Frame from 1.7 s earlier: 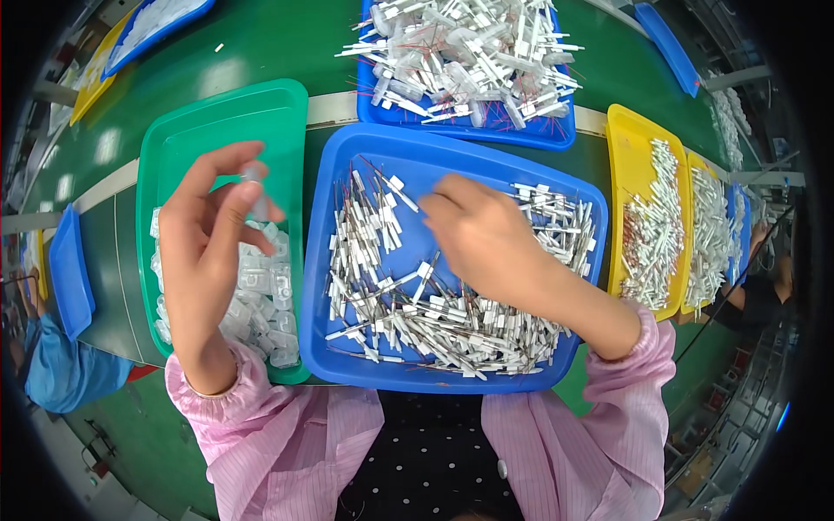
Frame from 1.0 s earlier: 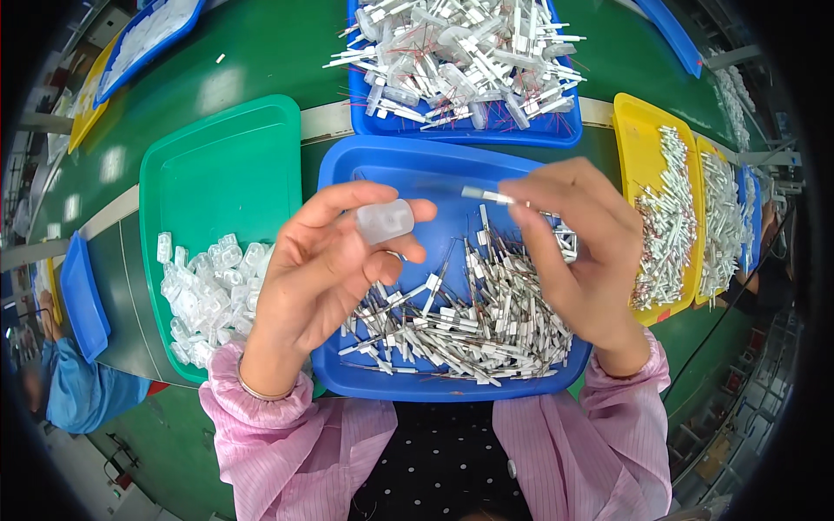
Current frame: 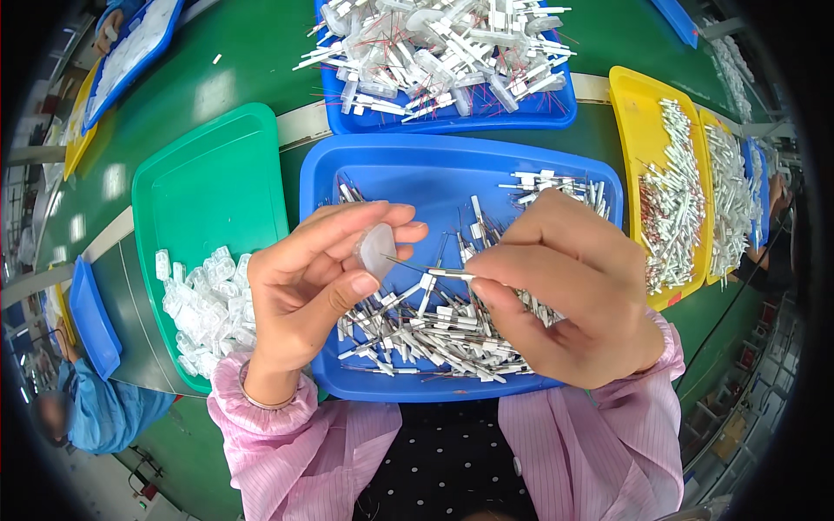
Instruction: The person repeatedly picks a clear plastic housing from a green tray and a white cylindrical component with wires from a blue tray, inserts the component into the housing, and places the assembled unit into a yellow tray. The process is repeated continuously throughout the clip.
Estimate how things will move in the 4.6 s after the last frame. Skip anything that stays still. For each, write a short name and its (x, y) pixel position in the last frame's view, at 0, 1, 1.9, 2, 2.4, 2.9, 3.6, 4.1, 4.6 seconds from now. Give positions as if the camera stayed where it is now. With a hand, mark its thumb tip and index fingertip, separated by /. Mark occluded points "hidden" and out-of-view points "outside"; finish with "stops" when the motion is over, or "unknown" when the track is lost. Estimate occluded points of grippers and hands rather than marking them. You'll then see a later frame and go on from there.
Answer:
clear plastic housing: (377, 251) (377, 259) (384, 257) (384, 259) (393, 275) (402, 291) (378, 233) (398, 240) (394, 245)
white wired component with tab: (459, 275) (459, 275) (425, 263) (425, 265) (425, 274) (446, 306) (428, 236) (458, 241) (464, 247)
white rod with red wires: hidden hidden hidden hidden hidden hidden hidden (521, 257) (510, 274)
left hand: (376, 275)/(381, 199) (374, 287)/(385, 224) (387, 284)/(383, 220) (388, 288)/(382, 223) (403, 308)/(390, 248) (406, 315)/(392, 256) (370, 253)/(374, 186) (397, 263)/(401, 191) (399, 274)/(392, 201)
right hand: (498, 281)/(486, 266) (491, 282)/(481, 265) (448, 265)/(447, 255) (449, 264)/(449, 256) (453, 277)/(449, 274) (499, 307)/(504, 287) (642, 160)/(642, 155) (510, 265)/(512, 253) (504, 282)/(502, 260)

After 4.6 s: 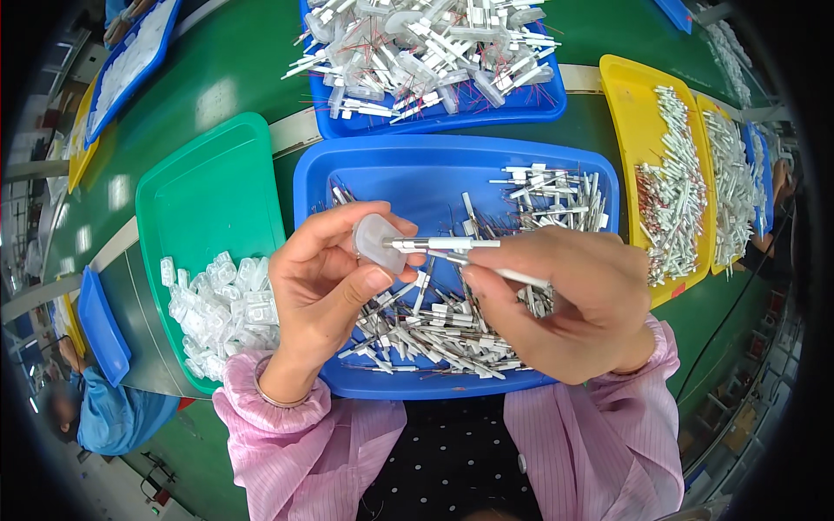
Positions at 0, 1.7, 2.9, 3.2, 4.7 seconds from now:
white rod with red wires: (493, 270) (462, 266) hidden hidden hidden
clear plastic housing: (168, 271) (168, 271) (168, 271) (170, 266) (397, 264)
left hand: (385, 273)/(376, 202) (389, 279)/(393, 226) (220, 261)/(222, 248) (166, 275)/(162, 274) (377, 275)/(397, 208)
right hand: (489, 277)/(483, 256) (436, 263)/(433, 254) outside (552, 52)/(553, 28) (535, 269)/(544, 242)

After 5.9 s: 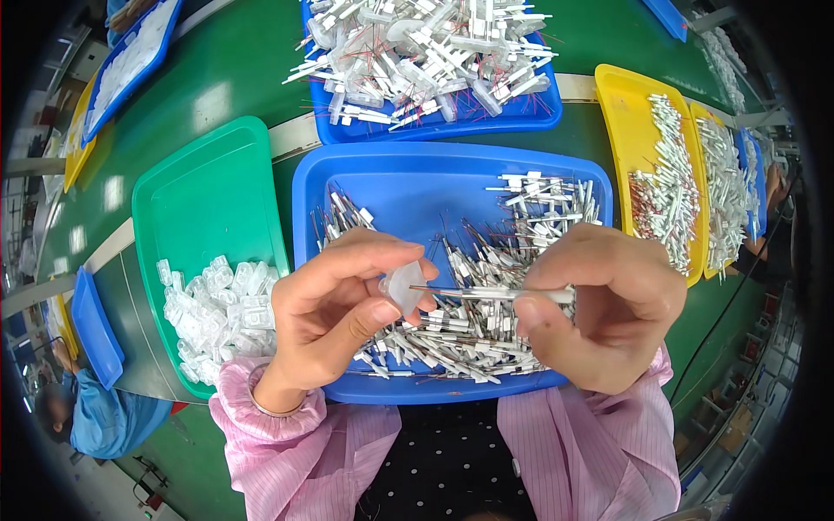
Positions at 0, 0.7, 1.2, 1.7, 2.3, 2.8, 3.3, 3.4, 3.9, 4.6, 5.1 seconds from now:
clear plastic housing: (404, 287) (412, 291) (433, 298) (401, 263) (396, 246) (399, 257) (397, 264) (394, 263) (407, 267) hidden hidden
white wired component with tab: (502, 294) (435, 297) (440, 308) (429, 278) (420, 241) (452, 259) (457, 263) (461, 261) (478, 256) hidden hidden
white rod with red wires: hidden hidden hidden hidden (520, 269) (462, 292) (476, 274) (473, 272) (487, 272) hidden hidden
clear plastic housing: hidden hidden hidden hidden hidden hidden hidden hidden (151, 279) (162, 269) (154, 237)
left hand: (395, 308)/(411, 245) (412, 316)/(410, 272) (416, 322)/(411, 273) (384, 286)/(380, 240) (379, 266)/(394, 215) (392, 286)/(401, 227) (400, 287)/(404, 237) (402, 290)/(402, 242) (424, 304)/(411, 232) (148, 276)/(147, 272) (158, 240)/(151, 232)
right hand: (527, 310)/(536, 287) (473, 317)/(465, 299) (477, 325)/(485, 302) (659, 169)/(659, 165) (508, 278)/(506, 265) (490, 305)/(486, 292) (451, 281)/(453, 269) (444, 279)/(448, 266) (457, 280)/(462, 267) outside (484, 269)/(476, 257)

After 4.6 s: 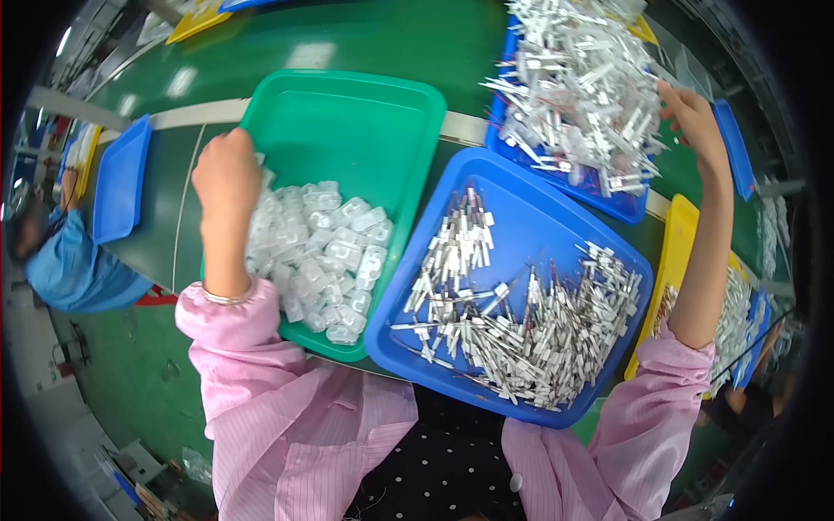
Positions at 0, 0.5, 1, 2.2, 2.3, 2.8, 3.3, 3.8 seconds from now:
clear plastic housing: (259, 160) (279, 126) (566, 221) (592, 240) (590, 240) (599, 243) (582, 258) (568, 283)
white wired component with tab: hidden hidden (567, 289) (595, 298) (593, 303) (572, 300) (538, 293) (536, 309)
left hand: (238, 158)/(238, 154) (283, 131)/(276, 121) (505, 210)/(515, 191) (517, 269)/(543, 238) (515, 267)/(541, 237) (526, 283)/(550, 247) (516, 303)/(537, 261) (520, 312)/(530, 267)
right hand: (656, 81)/(661, 103) (550, 301)/(549, 289) (559, 289)/(557, 278) (592, 309)/(608, 291) (589, 313)/(607, 296) (576, 322)/(597, 309) (563, 309)/(561, 298) (555, 329)/(561, 313)

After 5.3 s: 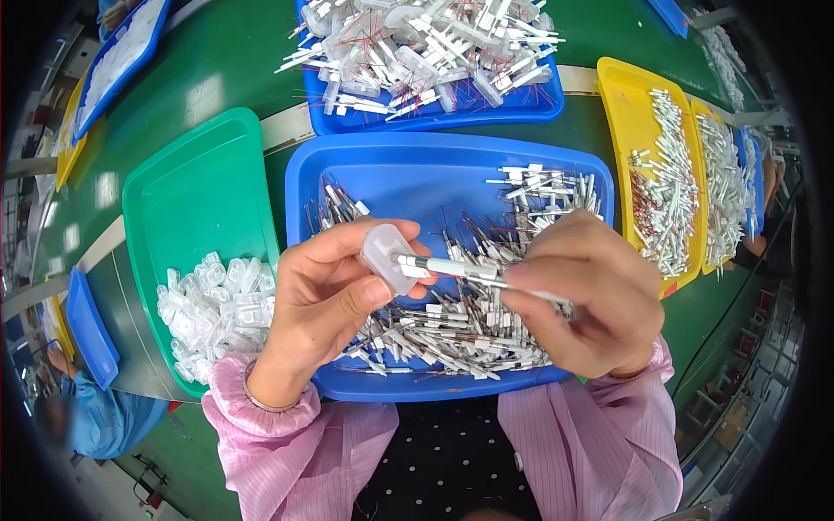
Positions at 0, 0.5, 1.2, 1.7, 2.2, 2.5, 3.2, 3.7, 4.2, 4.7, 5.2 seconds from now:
clear plastic housing: (390, 258) (389, 261) (387, 261) (408, 271) (418, 264) (422, 245) (463, 169) (491, 117) stops
white wired component with tab: (443, 267) (454, 272) (454, 280) (477, 285) (490, 279) (488, 255) (506, 164) (515, 104) stops
white rod with red wires: (521, 288) (482, 323) (502, 327) (491, 309) (493, 287) (499, 272) (515, 178) (520, 115) stops
clear plastic housing: hidden hidden hidden hidden hidden hidden (175, 273) (158, 214) (343, 200) (377, 242) (376, 252)
white wired component with tab: hidden hidden hidden hidden hidden hidden hidden hidden (460, 231) (497, 255) (488, 260)
left hand: (386, 286)/(403, 222) (395, 291)/(400, 225) (398, 296)/(404, 232) (401, 301)/(405, 240) (417, 295)/(408, 244) (410, 280)/(399, 213) (163, 274)/(152, 269) (139, 228)/(150, 215) (308, 198)/(335, 186) (343, 259)/(375, 186) (339, 266)/(373, 194)
right hand: (509, 293)/(521, 268) (483, 327)/(504, 305) (480, 316)/(511, 297) (442, 302)/(463, 281) (435, 284)/(458, 284) (441, 277)/(461, 272) outside (474, 272)/(471, 270) (481, 240)/(474, 234) (506, 265)/(514, 252) (502, 266)/(506, 262)

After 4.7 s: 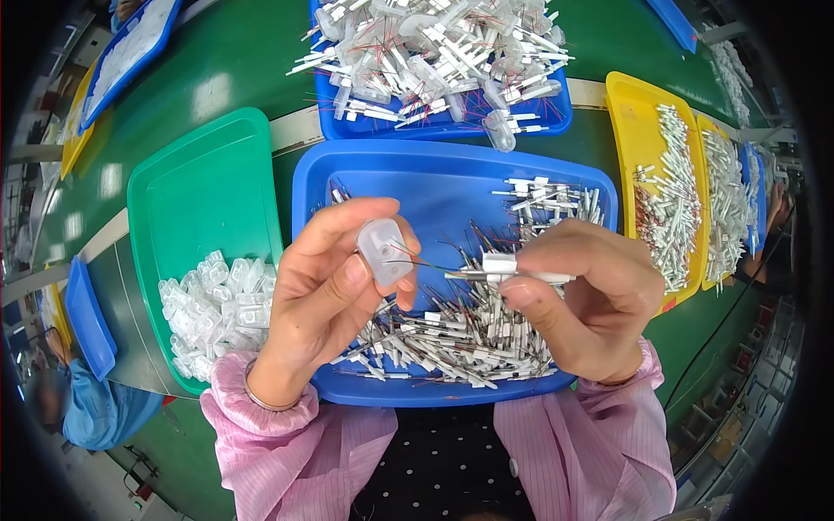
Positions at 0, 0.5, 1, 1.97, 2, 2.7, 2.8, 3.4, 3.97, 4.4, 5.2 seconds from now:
clear plastic housing: (500, 130) (500, 130) (500, 130) (500, 130) (500, 130) (500, 130) (500, 130) (560, 106) hidden hidden hidden
clear plastic housing: (384, 251) (382, 261) (384, 271) (401, 286) (400, 287) (417, 310) (398, 291) (396, 277) (368, 273) (383, 260) (378, 249)
white wired component with tab: (502, 270) (493, 273) (495, 274) (445, 291) (442, 294) (442, 321) (444, 309) (446, 296) (413, 290) (424, 275) (402, 233)
left hand: (350, 267)/(384, 195) (346, 274)/(382, 203) (368, 293)/(392, 233) (403, 311)/(408, 248) (402, 313)/(407, 252) (426, 336)/(416, 285) (412, 319)/(402, 269) (399, 302)/(400, 254) (373, 297)/(363, 248) (385, 281)/(379, 239) (375, 280)/(383, 218)
right hand: (510, 280)/(519, 267) (506, 280)/(510, 276) (513, 277)/(522, 280) (474, 318)/(477, 292) (473, 317)/(474, 292) (474, 343)/(480, 323) (511, 264)/(517, 237) (574, 106)/(583, 124) (603, 59)/(599, 47) (643, 164)/(640, 157) (577, 275)/(584, 259)

